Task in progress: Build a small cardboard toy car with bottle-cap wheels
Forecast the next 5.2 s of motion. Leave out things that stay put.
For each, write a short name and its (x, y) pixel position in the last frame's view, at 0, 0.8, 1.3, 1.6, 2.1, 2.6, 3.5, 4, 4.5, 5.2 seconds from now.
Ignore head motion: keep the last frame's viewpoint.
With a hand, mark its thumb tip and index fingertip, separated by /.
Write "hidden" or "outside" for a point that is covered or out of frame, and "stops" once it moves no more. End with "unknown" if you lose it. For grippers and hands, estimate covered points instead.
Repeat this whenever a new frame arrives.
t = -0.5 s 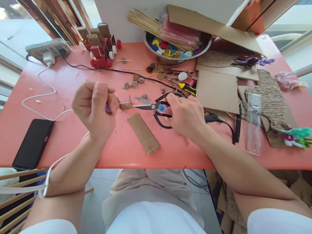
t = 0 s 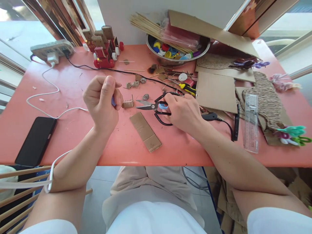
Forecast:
black-handled scissors: (158, 107) (183, 95) (163, 107) (162, 109) (160, 111) (159, 113) (165, 107) (164, 109) (163, 110) (163, 111)
light blue bottle cap: (162, 106) (157, 104) (139, 91) (136, 90) (136, 93) (134, 94) (141, 93) stops
lavender bottle cap: (114, 101) (140, 111) (134, 107) (130, 104) (123, 99) (119, 102) (124, 98) (125, 100) (122, 102) (122, 101)
left hand: (113, 75)/(116, 90) (163, 108)/(162, 99) (140, 88)/(146, 87) (138, 85)/(141, 89) (143, 93)/(140, 91) (142, 96)/(136, 89) (142, 90)/(140, 83) (150, 99)/(137, 90) (151, 104)/(133, 94) (153, 104)/(133, 91)
right hand: (163, 105)/(160, 103) (161, 106)/(169, 110) (158, 117)/(162, 111) (160, 115)/(161, 108) (157, 117)/(155, 114) (152, 120)/(154, 123) (164, 114)/(163, 108) (163, 113)/(164, 109) (164, 114)/(163, 112) (162, 120)/(161, 119)

